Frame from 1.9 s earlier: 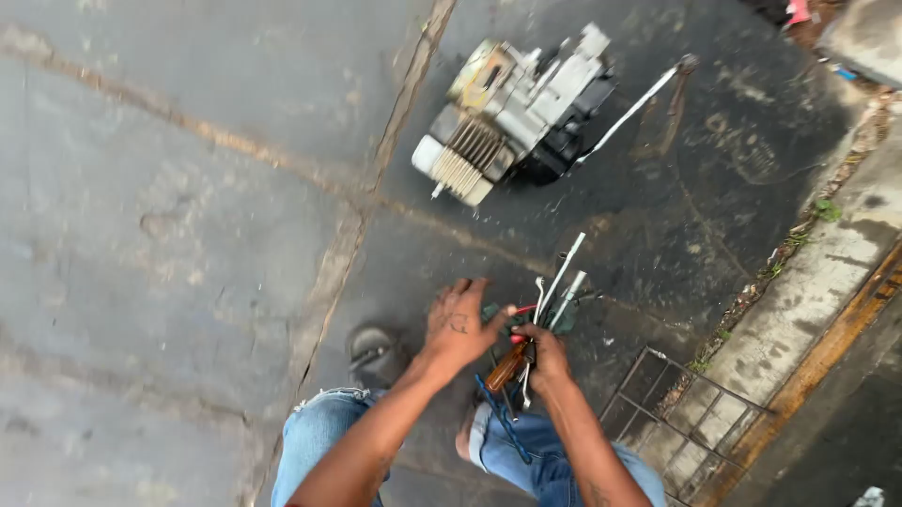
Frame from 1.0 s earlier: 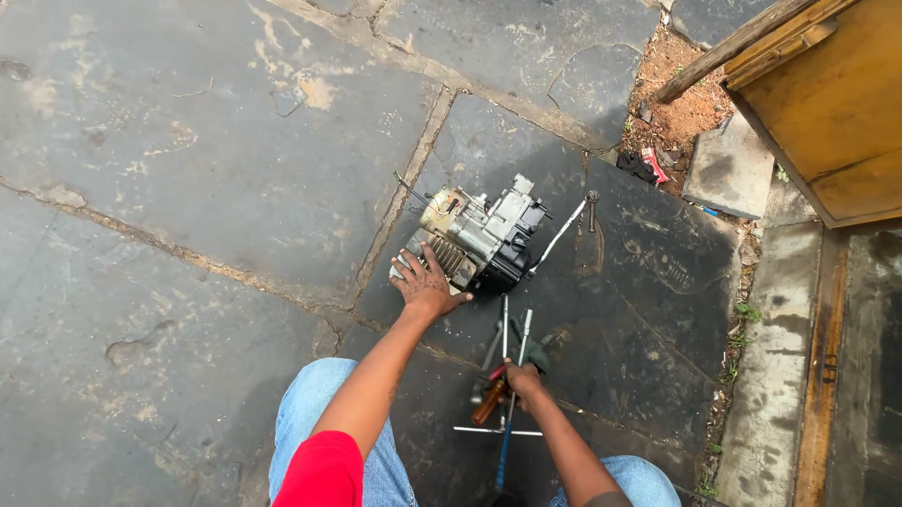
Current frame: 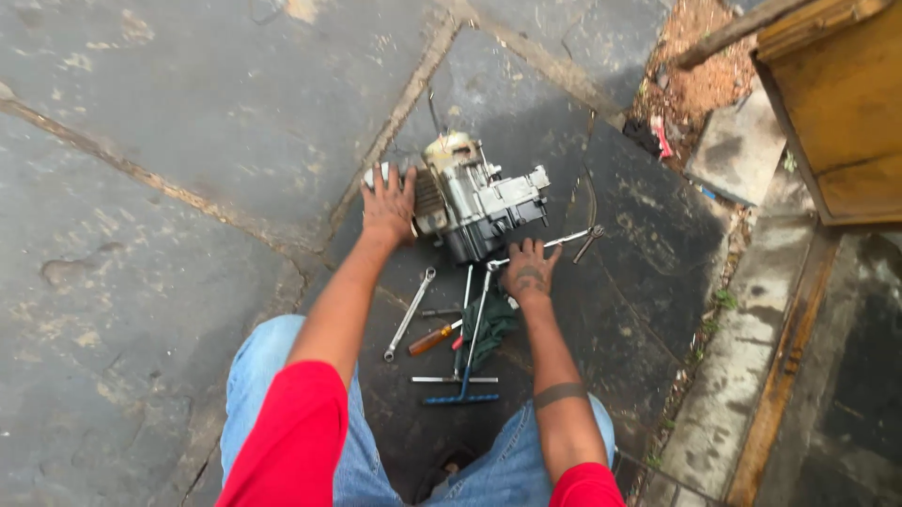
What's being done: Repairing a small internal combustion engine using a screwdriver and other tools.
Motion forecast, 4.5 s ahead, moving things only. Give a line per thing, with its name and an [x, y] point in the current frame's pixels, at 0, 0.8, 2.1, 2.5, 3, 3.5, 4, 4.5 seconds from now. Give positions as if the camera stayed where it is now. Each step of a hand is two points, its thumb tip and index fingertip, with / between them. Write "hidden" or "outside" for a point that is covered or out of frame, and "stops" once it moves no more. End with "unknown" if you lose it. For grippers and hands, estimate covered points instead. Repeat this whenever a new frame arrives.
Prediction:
small silver and black engine: [465, 200] [456, 236] [469, 241] stops
screwdriver with amber handle: [441, 332] hidden [582, 274] [571, 272] [558, 278] [557, 279] [565, 290] [570, 283]
left hand: [412, 241]/[409, 167] [390, 233]/[405, 186] [404, 244]/[420, 179] [405, 241]/[423, 180] [500, 263]/[505, 252] [505, 281]/[519, 265] [474, 326]/[490, 280] [479, 343]/[495, 288]
right hand: [511, 271]/[515, 248] [416, 344]/[416, 331] [597, 277]/[650, 265] [583, 274]/[634, 261] [576, 276]/[598, 279] [577, 278]/[594, 278] [571, 293]/[591, 281] [564, 287]/[595, 292]

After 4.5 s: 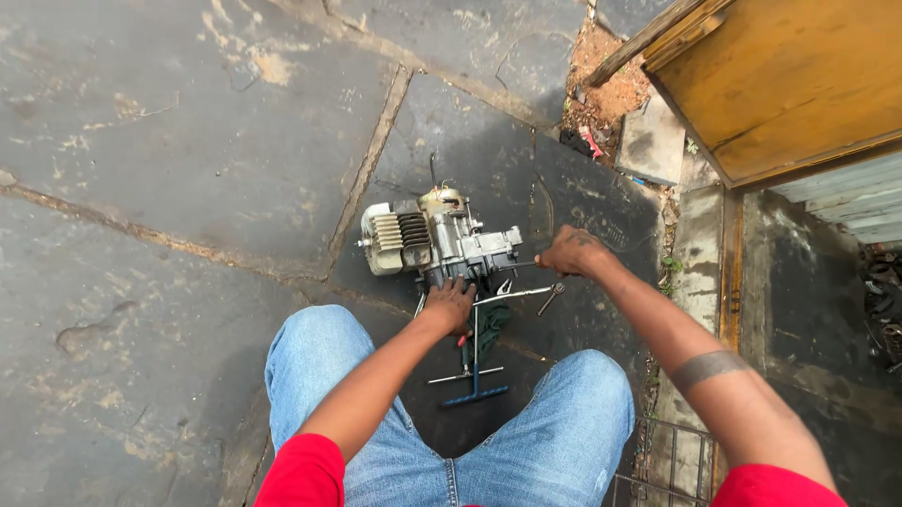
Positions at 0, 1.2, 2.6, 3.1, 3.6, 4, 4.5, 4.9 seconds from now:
left hand: [469, 336]/[471, 284] [443, 251]/[389, 215] [567, 294]/[572, 271] [566, 291]/[568, 270] [572, 282]/[551, 243] [575, 272]/[549, 236] [574, 266]/[565, 249] [482, 286]/[489, 262]
right hand: [535, 262]/[559, 262] [526, 271]/[547, 265] [524, 236]/[536, 237] [530, 235]/[542, 254] [522, 234]/[535, 243] [520, 238]/[536, 246] [522, 252]/[530, 245] [525, 245]/[538, 236]

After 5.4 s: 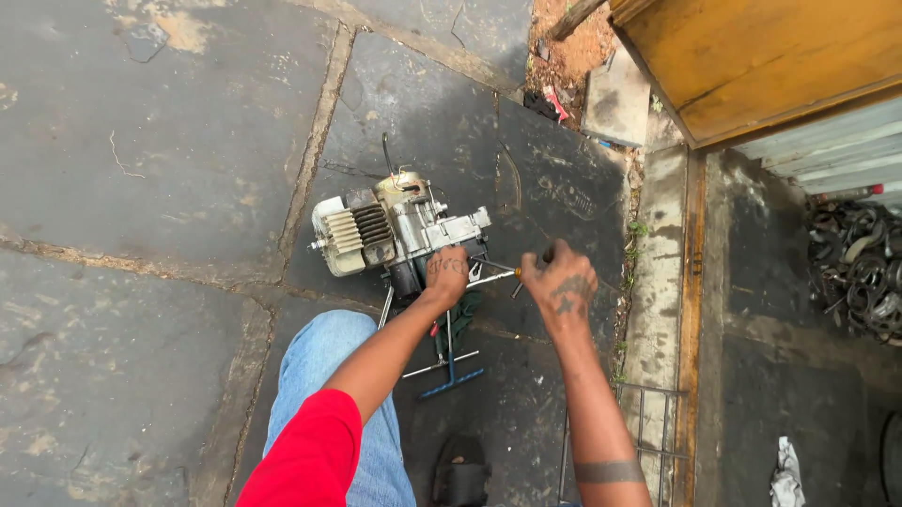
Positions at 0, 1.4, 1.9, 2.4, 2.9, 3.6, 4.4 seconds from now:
screwdriver with amber handle: [517, 272] [520, 255] [517, 257] [519, 253] [519, 256] [520, 255] [510, 249]
left hand: [462, 265]/[460, 266] [457, 324]/[455, 262] [453, 323]/[455, 262] [453, 321]/[454, 260] [460, 322]/[456, 261] [478, 277]/[473, 238] [504, 259]/[512, 229]
right hand: [533, 252]/[546, 264] [527, 247]/[533, 226] [537, 245]/[548, 225] [533, 237]/[544, 230] [545, 247]/[542, 224] [543, 251]/[545, 229] [529, 254]/[529, 231]

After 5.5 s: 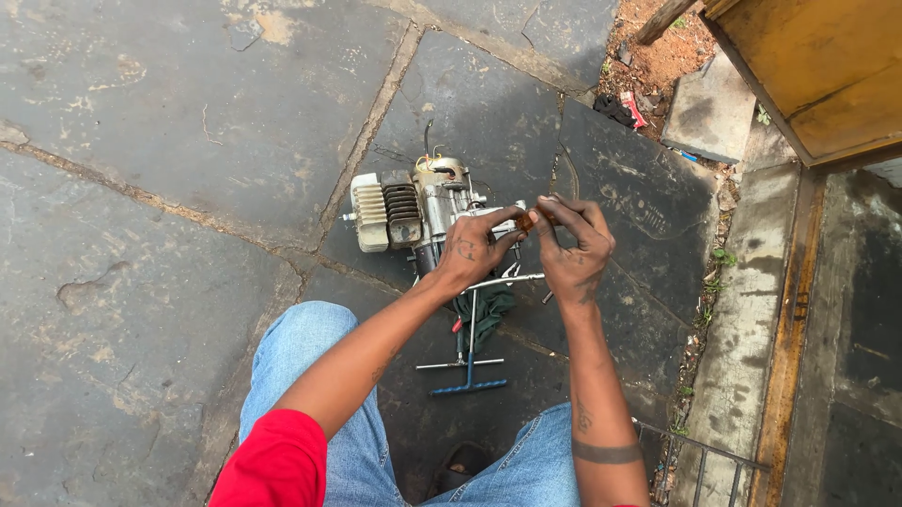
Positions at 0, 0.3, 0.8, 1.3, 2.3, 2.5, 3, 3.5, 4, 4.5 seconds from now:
screwdriver with amber handle: [520, 224] [519, 224] [521, 229] [523, 228] [513, 232] [516, 235] [520, 235] [537, 232] [503, 244] [518, 239]
left hand: [521, 237]/[521, 208] [515, 234]/[526, 200] [521, 235]/[525, 204] [526, 241]/[521, 212] [511, 236]/[522, 210] [516, 234]/[527, 210] [485, 255]/[487, 226] [444, 306]/[452, 269] [435, 328]/[435, 298] [434, 345]/[441, 308]
right hand: [532, 213]/[542, 198] [539, 216]/[543, 206] [546, 213]/[565, 214] [527, 225]/[538, 214] [533, 234]/[531, 227] [540, 227]/[540, 209] [547, 215]/[555, 203] [540, 217]/[572, 219] [509, 236]/[518, 226] [522, 239]/[543, 229]

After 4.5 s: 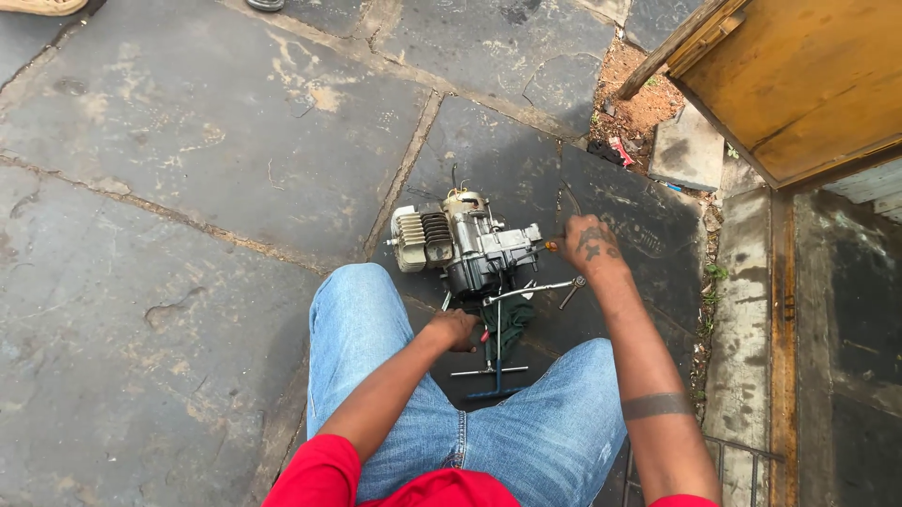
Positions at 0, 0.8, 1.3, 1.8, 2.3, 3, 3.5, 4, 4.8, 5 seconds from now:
left hand: [475, 352]/[477, 321] [471, 344]/[474, 318] [477, 341]/[478, 293] [480, 334]/[475, 289] stops
right hand: [554, 244]/[570, 236] [538, 240]/[554, 233] [551, 250]/[548, 240] [550, 236]/[567, 238] [556, 247]/[549, 240] [545, 234]/[555, 230] [560, 246]/[553, 229] [548, 235]/[540, 230] stops

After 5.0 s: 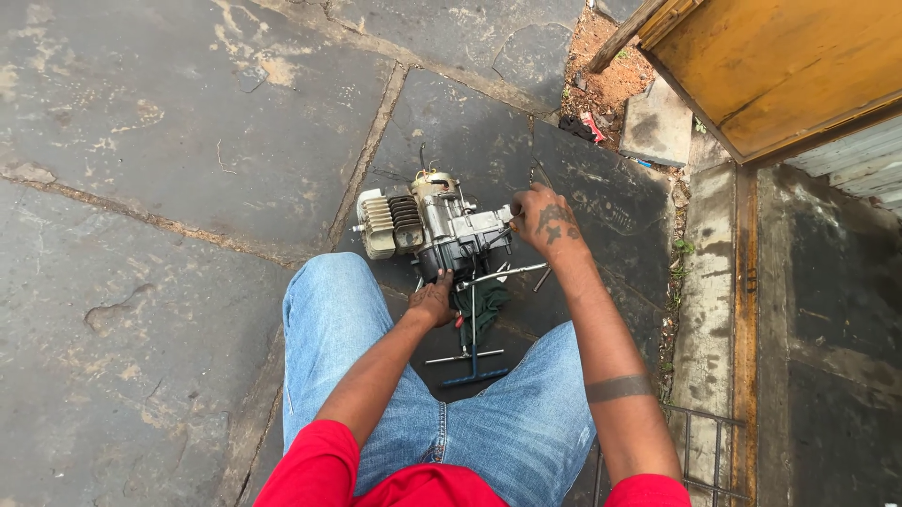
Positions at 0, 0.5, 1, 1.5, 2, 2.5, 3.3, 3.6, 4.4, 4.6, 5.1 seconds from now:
left hand: [460, 316]/[447, 270] [460, 316]/[448, 268] [460, 316]/[448, 268] [460, 315]/[448, 268] [459, 315]/[448, 267] [458, 313]/[447, 265] [452, 313]/[443, 265] [438, 325]/[438, 275] [486, 273]/[487, 251] [494, 274]/[485, 257] [509, 289]/[479, 240]
right hand: [516, 221]/[517, 212] [522, 221]/[546, 214] [521, 215]/[518, 210] [524, 211]/[516, 199] [529, 226]/[528, 212] [520, 208]/[527, 184] [525, 201]/[537, 184] [512, 208]/[529, 179] [525, 220]/[538, 203] [539, 220]/[543, 203] [547, 219]/[559, 203]

